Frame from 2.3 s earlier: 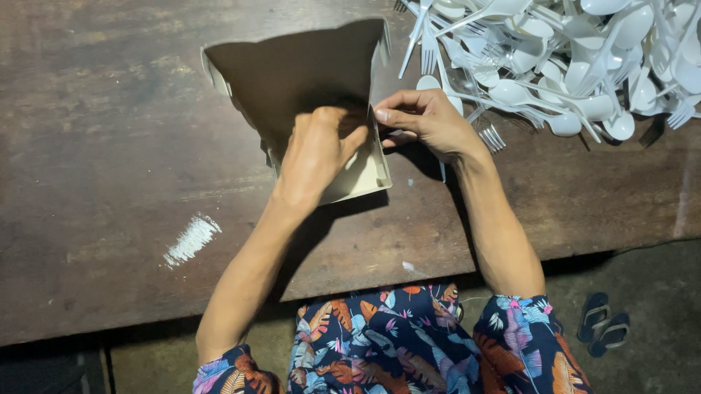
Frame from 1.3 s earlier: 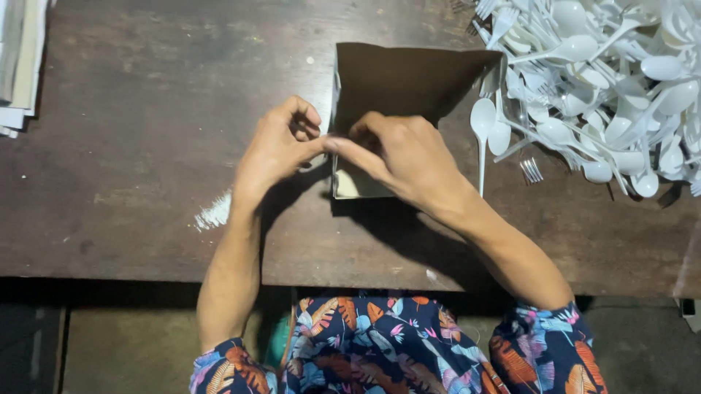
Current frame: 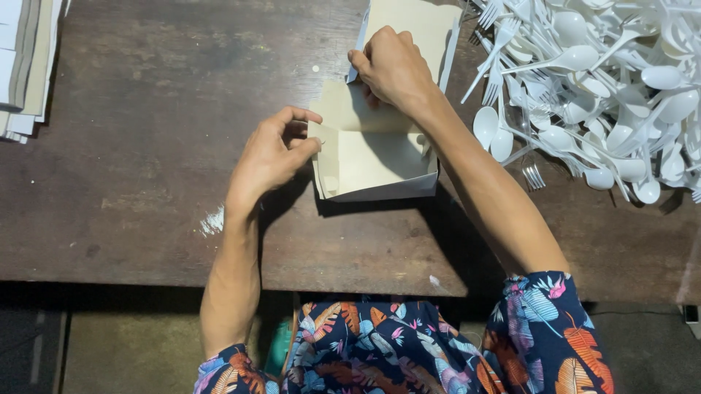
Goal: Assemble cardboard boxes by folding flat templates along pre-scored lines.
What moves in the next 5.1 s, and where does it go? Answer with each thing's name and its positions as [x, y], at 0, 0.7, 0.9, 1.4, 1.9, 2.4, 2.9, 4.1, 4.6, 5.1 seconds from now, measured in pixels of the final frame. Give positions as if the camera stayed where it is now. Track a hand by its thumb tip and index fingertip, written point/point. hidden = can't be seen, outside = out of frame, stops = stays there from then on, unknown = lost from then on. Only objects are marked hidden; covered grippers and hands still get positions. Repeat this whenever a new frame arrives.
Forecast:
white cardboard box with scalloped lid: [381, 126] [383, 127] [384, 127] [390, 135] [386, 135] [394, 137] [405, 127] [399, 106] [409, 113] [401, 112]
left hand: [314, 143]/[320, 123] [313, 135]/[321, 109] [317, 132]/[329, 106] [337, 144]/[341, 112] [324, 142]/[337, 113] [339, 154]/[347, 126] [356, 145]/[342, 130] [343, 130]/[336, 105] [344, 120]/[336, 109] [339, 119]/[326, 104]
right hand: [353, 51]/[372, 92] [349, 54]/[367, 92] [346, 57]/[368, 95] [343, 68]/[364, 103] [334, 116]/[340, 86] [341, 125]/[347, 91] [366, 132]/[370, 111] [358, 114]/[352, 114] [352, 120]/[349, 113] [348, 118]/[345, 115]

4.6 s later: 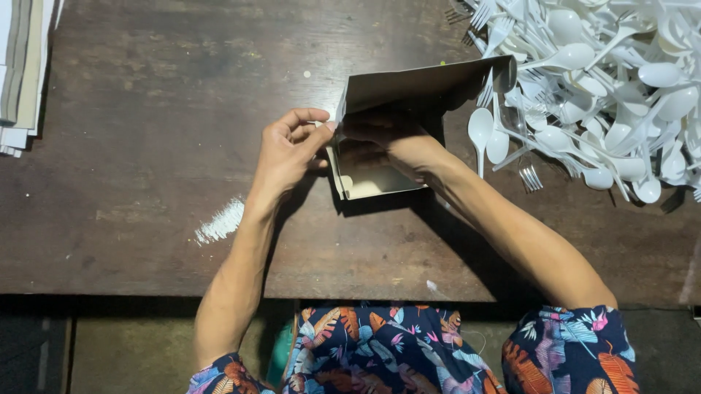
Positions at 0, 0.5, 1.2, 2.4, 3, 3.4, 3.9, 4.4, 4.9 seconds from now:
white cardboard box with scalloped lid: [400, 120] [392, 119] [388, 116] [382, 138] [392, 124] [393, 123] [375, 123] stops
left hand: [335, 129]/[327, 117] [329, 128]/[317, 113] [348, 144]/[333, 108] [379, 176]/[341, 171] [485, 89]/[478, 84] [465, 90]/[467, 83] [436, 113]/[440, 101] [445, 116]/[452, 106] [430, 111]/[434, 107]
right hand: [343, 128]/[341, 121] [338, 127]/[336, 123] [343, 130]/[345, 134] [432, 123]/[495, 75] [459, 100]/[466, 93] [464, 95]/[463, 89] [452, 99]/[449, 93] [446, 108]/[452, 96] [454, 115]/[453, 96]

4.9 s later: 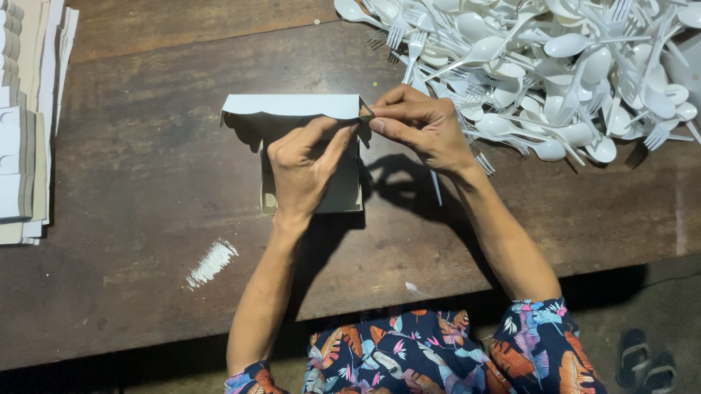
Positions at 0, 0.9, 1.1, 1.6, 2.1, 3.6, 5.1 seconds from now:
white cardboard box with scalloped lid: [305, 146] [302, 147] [300, 149] [320, 134] [319, 135] [326, 147] [337, 136]
left hand: [348, 128]/[349, 123] [355, 130]/[347, 121] [352, 133]/[346, 124] [257, 120]/[215, 111] [288, 118]/[270, 112] [274, 125]/[267, 119] [292, 130]/[278, 123]
right hand: [374, 126]/[368, 110] [368, 127]/[367, 97] [361, 136]/[363, 99] [379, 89]/[377, 58] [314, 152]/[325, 130] [290, 127]/[292, 125] [312, 117]/[312, 117]

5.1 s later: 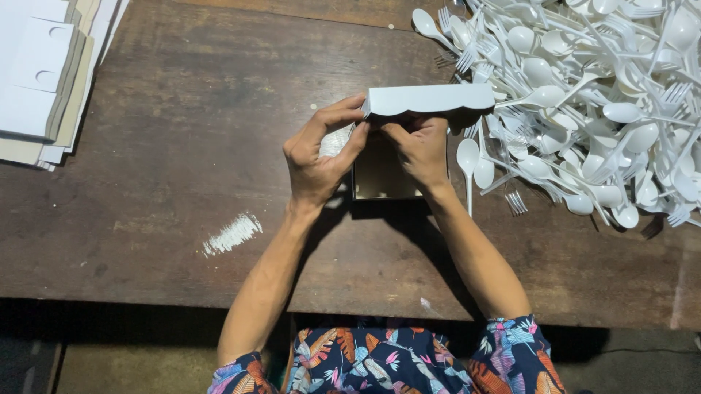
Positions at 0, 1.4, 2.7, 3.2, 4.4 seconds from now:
white cardboard box with scalloped lid: [403, 140] [421, 157] [416, 150] [417, 148] [446, 178]
left hand: [370, 124]/[361, 114] [362, 127]/[372, 110] [371, 162]/[343, 148] [373, 166]/[336, 131] [374, 162]/[382, 132]
right hand: [377, 117]/[376, 116] [461, 131]/[456, 117] [447, 160]/[445, 154] [441, 161]/[456, 137] [479, 142]/[448, 136]

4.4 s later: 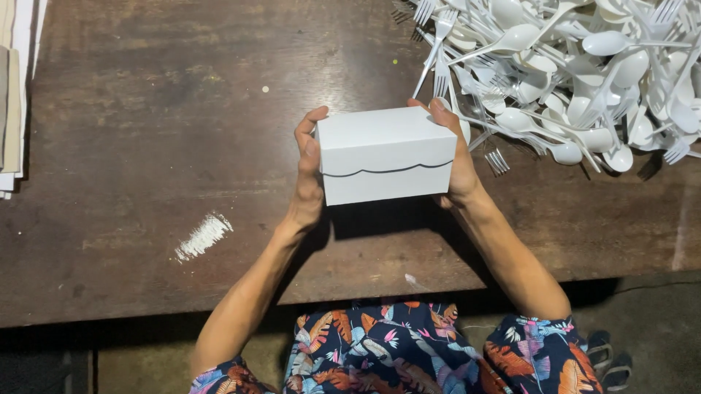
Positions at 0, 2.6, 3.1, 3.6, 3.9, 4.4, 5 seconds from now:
white cardboard box with scalloped lid: [387, 155] hidden hidden outside stops
right hand: [442, 104]/[413, 101] outside outside [94, 109]/[76, 91] [91, 132]/[77, 115] [107, 140]/[96, 127] [73, 125]/[84, 118]

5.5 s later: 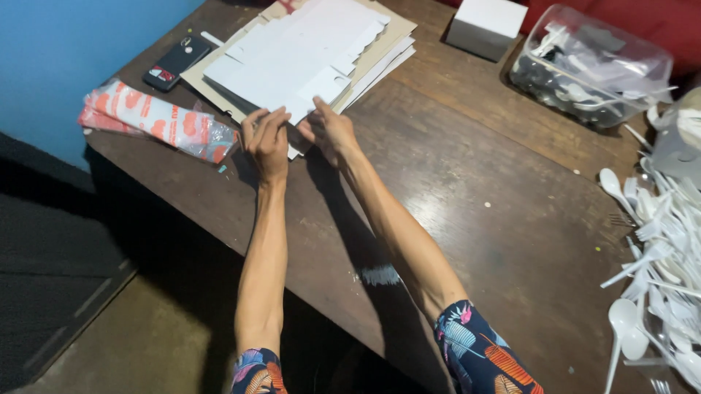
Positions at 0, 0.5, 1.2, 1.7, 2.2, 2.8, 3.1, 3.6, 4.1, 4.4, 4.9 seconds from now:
flat white box template: [294, 57] [297, 61] [294, 62] [329, 99] [421, 155] [488, 228] [530, 262] [564, 292] [561, 293] [557, 289] [638, 266]
flat white box template: hidden hidden [321, 140] [323, 155] [343, 95] [315, 102] [418, 147] stops
left hand: [286, 115]/[291, 116] [259, 107]/[241, 106] [277, 86]/[265, 90] [215, 110]/[250, 103] [320, 129]/[304, 103] [279, 127]/[290, 113] [388, 166]/[396, 141] outside/[530, 328] [488, 379]/[518, 355] [493, 362]/[530, 355] [567, 305]/[592, 263]
right hand: [313, 100]/[312, 112] [304, 110]/[309, 109] [339, 65]/[328, 74] [354, 85]/[360, 84] [457, 155]/[460, 147] [523, 247]/[516, 238] [555, 299]/[554, 282] [573, 341]/[600, 318] [577, 337]/[597, 310] [604, 319]/[604, 306] outside

